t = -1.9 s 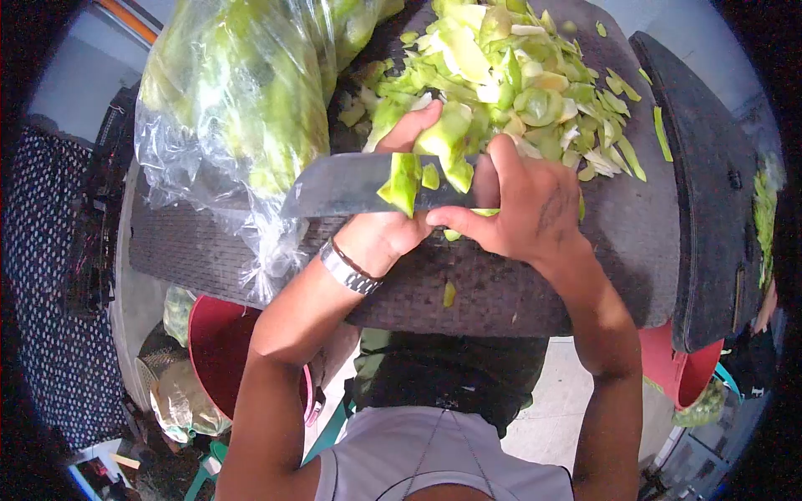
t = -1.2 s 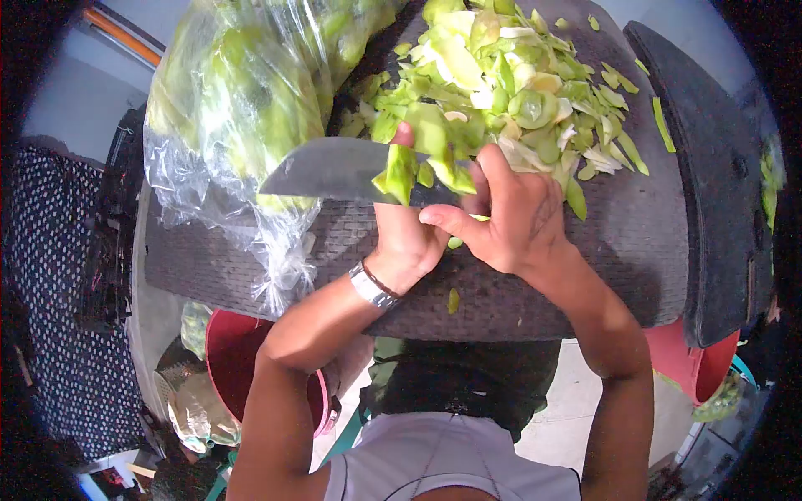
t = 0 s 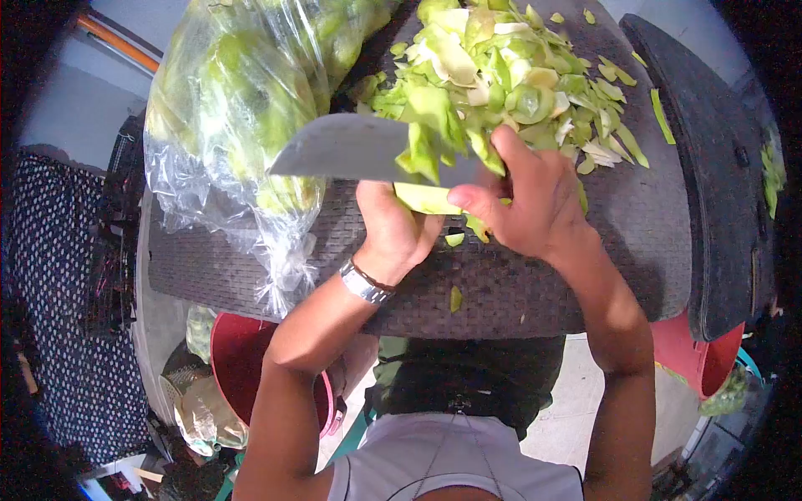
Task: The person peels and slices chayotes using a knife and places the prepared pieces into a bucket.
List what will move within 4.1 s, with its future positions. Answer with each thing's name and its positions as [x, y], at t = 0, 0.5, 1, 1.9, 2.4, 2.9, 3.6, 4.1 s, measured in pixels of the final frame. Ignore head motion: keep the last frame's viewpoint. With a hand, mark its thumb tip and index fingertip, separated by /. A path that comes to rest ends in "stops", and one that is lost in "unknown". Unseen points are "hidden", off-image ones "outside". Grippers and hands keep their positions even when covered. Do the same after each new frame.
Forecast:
large knife with red handle: [414, 153] [504, 86] [464, 88] [484, 90] [486, 92] [482, 95] [398, 188] [399, 199]
green chayote: [429, 157] [429, 155] [424, 150] [448, 168] [442, 163] [432, 153] [416, 143] [417, 146]
left hand: [379, 135]/[424, 116] [402, 112]/[428, 115] [397, 109]/[435, 111] [443, 155]/[465, 101] [435, 146]/[452, 91] [416, 128]/[432, 89] [377, 111]/[439, 113] [384, 113]/[436, 118]
right hand: [450, 193]/[499, 162] [504, 104]/[520, 150] [478, 132]/[514, 116] [507, 132]/[543, 77] [512, 134]/[549, 78] [511, 137]/[545, 81] [426, 225]/[468, 169] [423, 236]/[456, 170]

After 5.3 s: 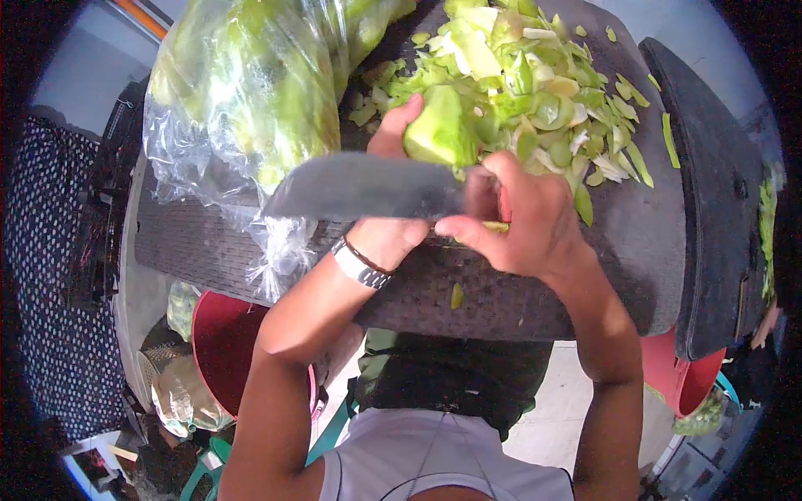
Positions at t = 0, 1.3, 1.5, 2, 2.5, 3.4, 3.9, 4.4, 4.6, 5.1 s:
large knife with red handle: [414, 190] [421, 170] [419, 177] [469, 99] [422, 181] [433, 169] [434, 157] [525, 79] [458, 113] [440, 155]
green chayote: [441, 132] [440, 127] [447, 129] [440, 137] [451, 131] [453, 130] [462, 132] [454, 141] [446, 145] [456, 130]
left hand: [408, 98]/[462, 107] [407, 98]/[455, 101] [421, 99]/[464, 109] [399, 92]/[446, 92] [421, 96]/[477, 115] [426, 96]/[468, 106] [430, 102]/[450, 105] [426, 96]/[474, 108] [418, 96]/[457, 103] [415, 96]/[454, 102]
right hand: [440, 229]/[494, 198] [442, 211]/[494, 183] [443, 216]/[494, 185] [484, 152]/[521, 161] [449, 217]/[492, 180] [458, 207]/[511, 179] [461, 197]/[511, 175] [535, 116]/[562, 133] [484, 160]/[522, 161] [465, 190]/[511, 168]

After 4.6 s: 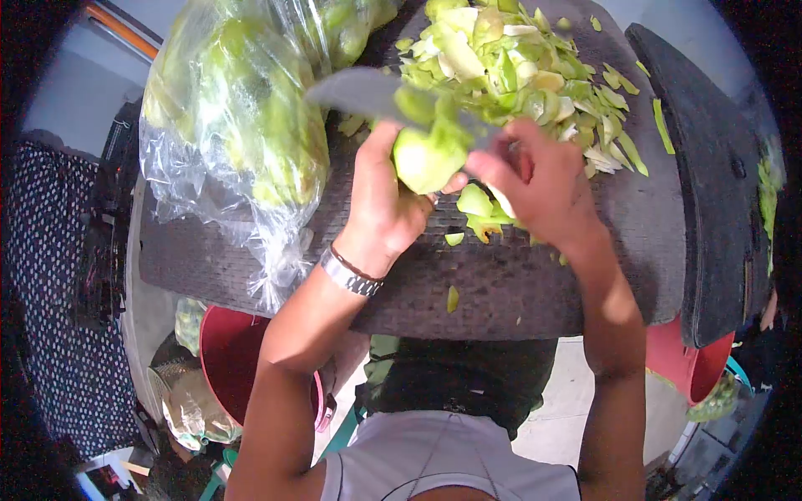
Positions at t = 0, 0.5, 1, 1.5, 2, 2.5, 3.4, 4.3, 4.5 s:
large knife with red handle: [439, 118] [424, 161] [415, 174] [496, 78] [424, 156] [408, 185] [449, 115] [485, 77] [437, 130]
green chayote: [430, 150] [439, 134] [437, 132] [429, 139] [428, 130] [436, 127] [427, 145] [440, 146] [435, 147]
left hand: [398, 104]/[438, 107] [395, 104]/[436, 106] [415, 101]/[451, 110] [397, 101]/[442, 105] [404, 119]/[430, 112] [418, 107]/[467, 108] [405, 107]/[431, 107] [408, 115]/[457, 118] [407, 124]/[440, 120]
right hand: [467, 162]/[507, 160] [451, 193]/[496, 168] [442, 213]/[493, 182] [503, 123]/[538, 135] [448, 198]/[499, 169] [441, 224]/[485, 168] [477, 139]/[499, 170] [495, 130]/[529, 142] [462, 177]/[509, 161]

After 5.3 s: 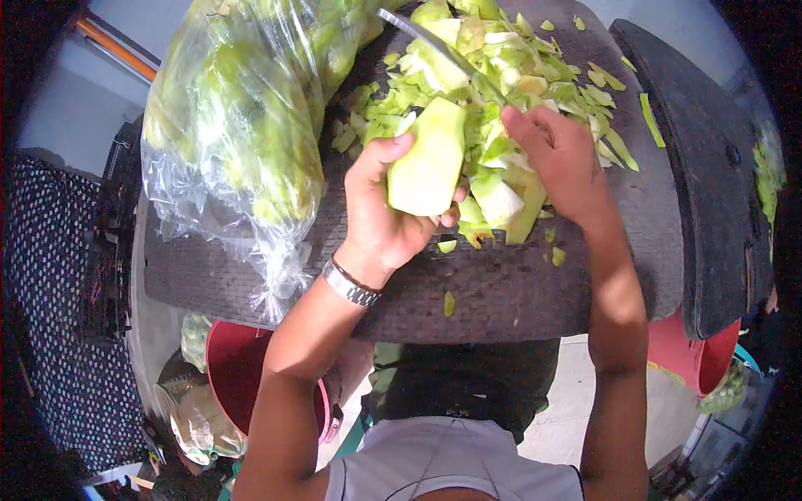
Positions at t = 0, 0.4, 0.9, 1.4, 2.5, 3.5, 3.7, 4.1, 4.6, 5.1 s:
large knife with red handle: [482, 85] [430, 127] [423, 142] [489, 87] [473, 101] [416, 129] [425, 133] [499, 89] [499, 145] [503, 159]
green chayote: [426, 159] [422, 168] [419, 171] [447, 177] [444, 174] [405, 163] [413, 160] [436, 148] [427, 165] [439, 178]
left hand: [398, 133]/[448, 135] [384, 133]/[445, 133] [370, 137]/[441, 128] [421, 156]/[468, 133] [431, 173]/[452, 100] [370, 122]/[408, 124] [382, 128]/[418, 121] [416, 123]/[449, 125] [407, 179]/[435, 130] [435, 194]/[452, 143]
right hand: [493, 127]/[522, 139] [464, 168]/[499, 155] [459, 186]/[494, 160] [503, 128]/[540, 110] [501, 146]/[537, 96] [428, 202]/[449, 196] [425, 207]/[458, 187] [466, 150]/[489, 147] [512, 183]/[507, 202] [503, 211]/[511, 209]

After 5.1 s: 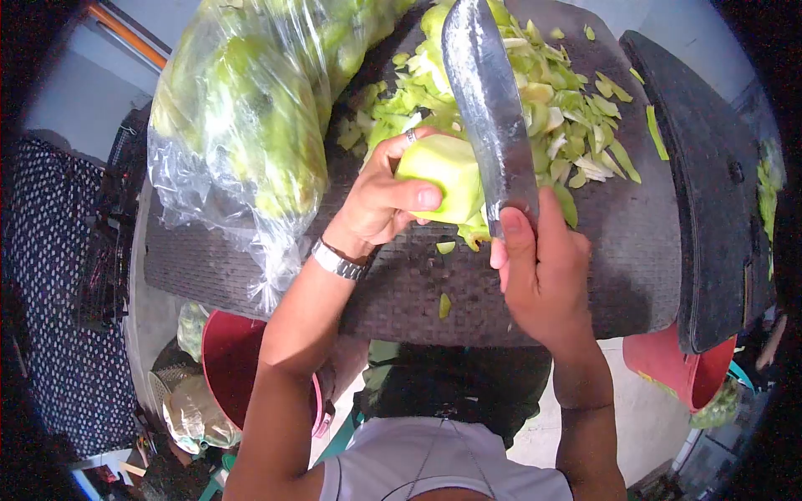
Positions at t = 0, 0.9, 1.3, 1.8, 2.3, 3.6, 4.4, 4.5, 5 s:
large knife with red handle: [505, 163] [424, 193] [506, 159] [510, 148] [514, 151] [464, 262] [496, 225] [518, 214] [580, 244]
green chayote: [441, 179] [436, 201] [476, 192] [477, 188] [476, 183] [449, 256] [426, 281] [425, 278] [432, 262]
peeled chayote half: hidden hidden hidden hidden hidden hidden [450, 208] [467, 211] [467, 211]
left hand: [436, 194]/[455, 145] [381, 124]/[433, 153] [444, 131]/[473, 156] [476, 172]/[481, 179] [473, 162]/[477, 178] [452, 281]/[443, 213] [435, 319]/[412, 264] [437, 300]/[408, 238] [448, 270]/[447, 230]
right hand: [503, 214]/[510, 213] [460, 257]/[478, 237] [502, 239]/[523, 222] [476, 217]/[523, 202] [474, 218]/[510, 211] [468, 299]/[511, 269] [510, 265]/[528, 265] [521, 258]/[533, 260] [569, 271]/[564, 260]

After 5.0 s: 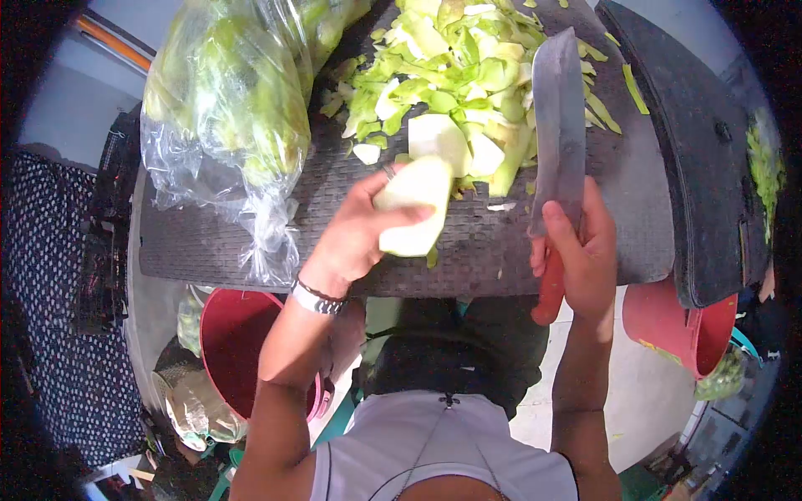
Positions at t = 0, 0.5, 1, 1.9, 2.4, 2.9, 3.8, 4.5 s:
large knife with red handle: [558, 175] [523, 208] [436, 217] [435, 178] [495, 115] [539, 121] [481, 193] [475, 187]
green chayote: [414, 207] [420, 162] [439, 164] [454, 177] [438, 178] [416, 165] [423, 157] [421, 157]
left hand: [429, 210]/[427, 177] [379, 131]/[427, 113] [399, 135]/[443, 128] [414, 148]/[446, 132] [404, 146]/[423, 132] [371, 136]/[429, 115] [391, 121]/[425, 106] [381, 121]/[420, 100]
right hand: [550, 201]/[545, 193] [511, 249]/[512, 224] [430, 259]/[490, 158] [437, 224]/[487, 152] [485, 149]/[519, 128] [539, 91]/[528, 106] [479, 207]/[483, 171] [473, 202]/[480, 184]

